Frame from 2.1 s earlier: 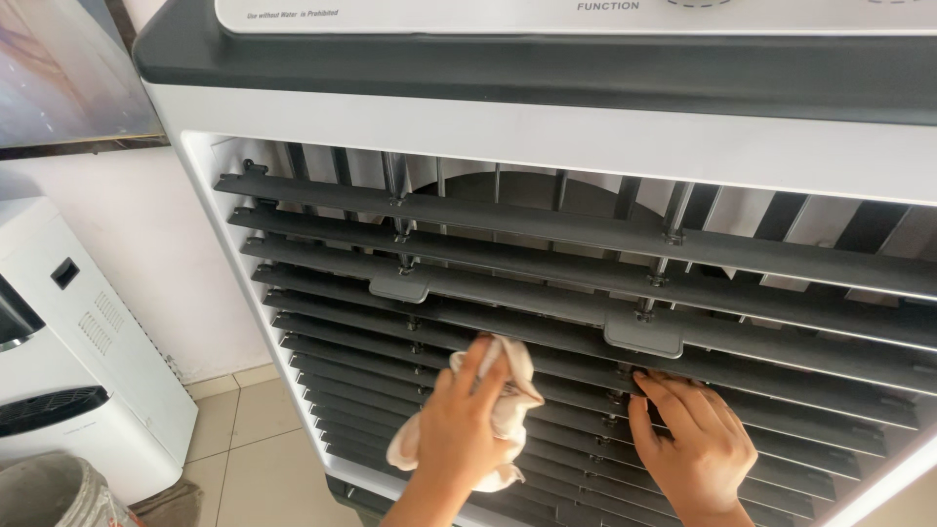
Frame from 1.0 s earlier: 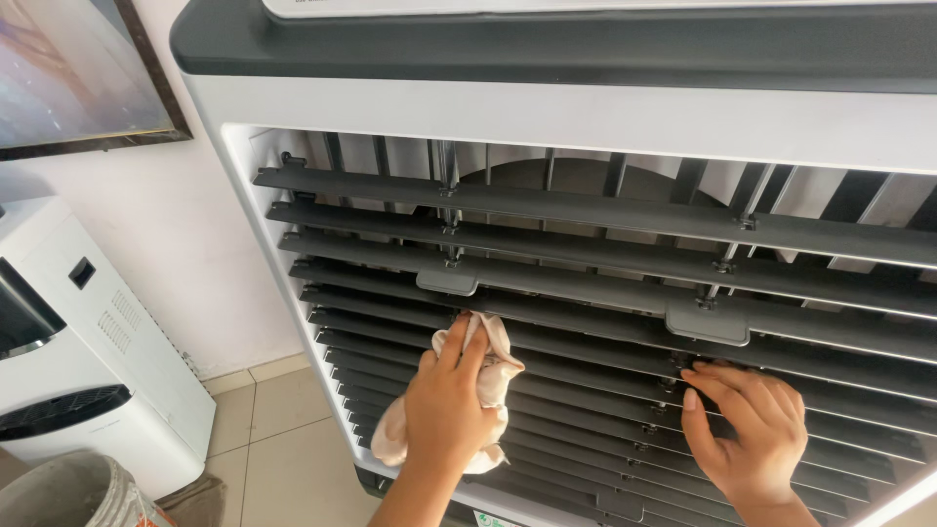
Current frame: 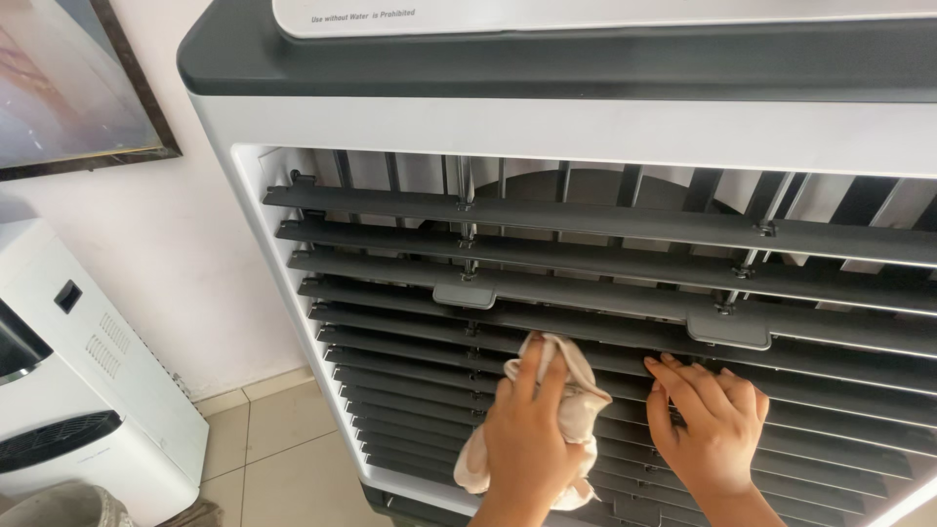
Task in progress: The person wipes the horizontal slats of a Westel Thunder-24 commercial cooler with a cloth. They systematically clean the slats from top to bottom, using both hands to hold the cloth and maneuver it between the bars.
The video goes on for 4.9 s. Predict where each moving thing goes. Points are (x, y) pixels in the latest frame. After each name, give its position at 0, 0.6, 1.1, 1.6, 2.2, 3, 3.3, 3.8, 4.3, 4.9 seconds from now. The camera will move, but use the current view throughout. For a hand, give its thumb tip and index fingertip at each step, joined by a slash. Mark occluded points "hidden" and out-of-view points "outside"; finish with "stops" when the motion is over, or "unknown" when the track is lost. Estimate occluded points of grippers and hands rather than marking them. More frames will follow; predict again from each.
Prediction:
off-white cleaning cloth: (550, 416) (552, 412) (610, 416) (533, 407) (623, 409) (607, 405) (468, 391) (645, 417) (518, 402) (477, 405)
left hand: (575, 438)/(553, 353) (584, 420)/(555, 346) (633, 447)/(650, 371) (568, 416)/(537, 337) (647, 435)/(665, 372) (635, 437)/(642, 359) (492, 381)/(487, 336) (669, 443)/(675, 366) (542, 404)/(521, 335) (512, 410)/(491, 337)
right hand: (660, 378)/(652, 361) (676, 390)/(657, 367) (709, 385)/(698, 375) (734, 393)/(723, 368) (725, 383)/(715, 363) (716, 381)/(704, 361) stops

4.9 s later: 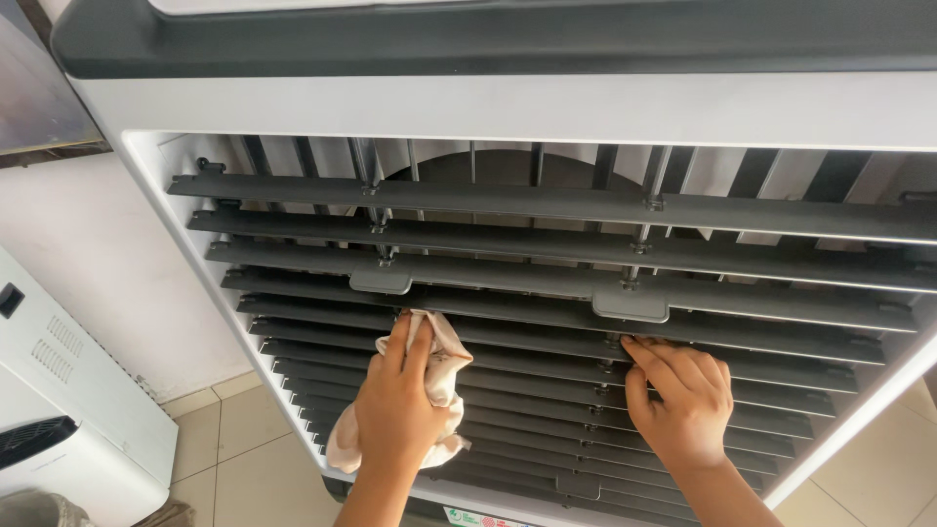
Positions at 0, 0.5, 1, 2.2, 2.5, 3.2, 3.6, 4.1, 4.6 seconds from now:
off-white cleaning cloth: (416, 389) (532, 400) (622, 414) (784, 439) (656, 420) (757, 429) (638, 416) (705, 415) (621, 384)
left hand: (452, 394)/(428, 323) (557, 407)/(533, 328) (647, 426)/(636, 355) (807, 471)/(832, 374) (669, 442)/(679, 357) (765, 467)/(807, 376) (658, 433)/(663, 342) (772, 445)/(800, 382) (690, 387)/(696, 351)
right hand: (643, 359)/(630, 339) (642, 366)/(630, 342) (754, 402)/(743, 379) (855, 349)/outside (866, 352)/outside (869, 353)/outside (873, 351)/outside (806, 408)/(817, 365) (763, 402)/(765, 357)

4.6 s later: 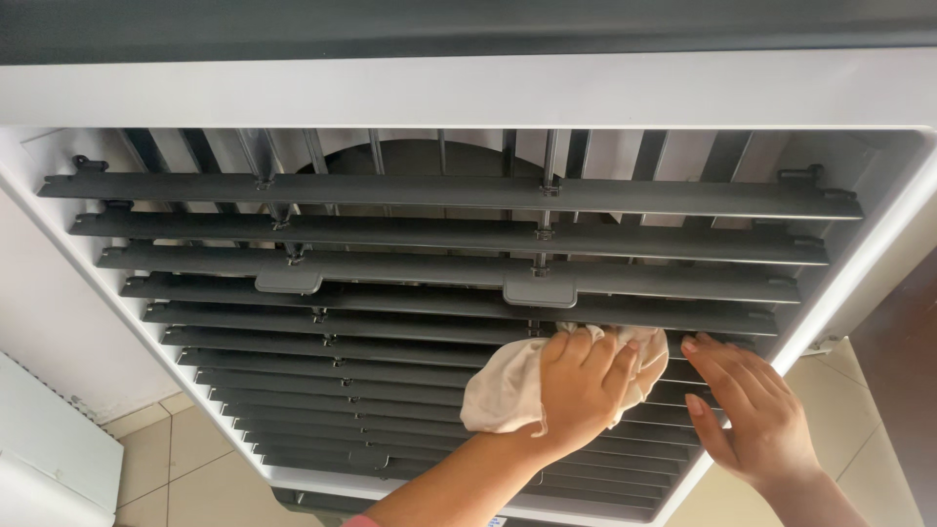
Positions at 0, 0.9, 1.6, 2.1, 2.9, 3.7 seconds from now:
off-white cleaning cloth: (556, 381) (555, 381) (553, 382) (638, 398) (621, 395) (617, 382)
left hand: (623, 379)/(627, 344) (621, 382)/(628, 346) (596, 413)/(613, 344) (722, 410)/(713, 373) (698, 385)/(700, 349) (696, 386)/(701, 349)
right hand: (693, 389)/(692, 345) (696, 435)/(724, 353) (691, 438)/(719, 355) (697, 442)/(724, 359) (700, 448)/(731, 358) (701, 449)/(755, 353)

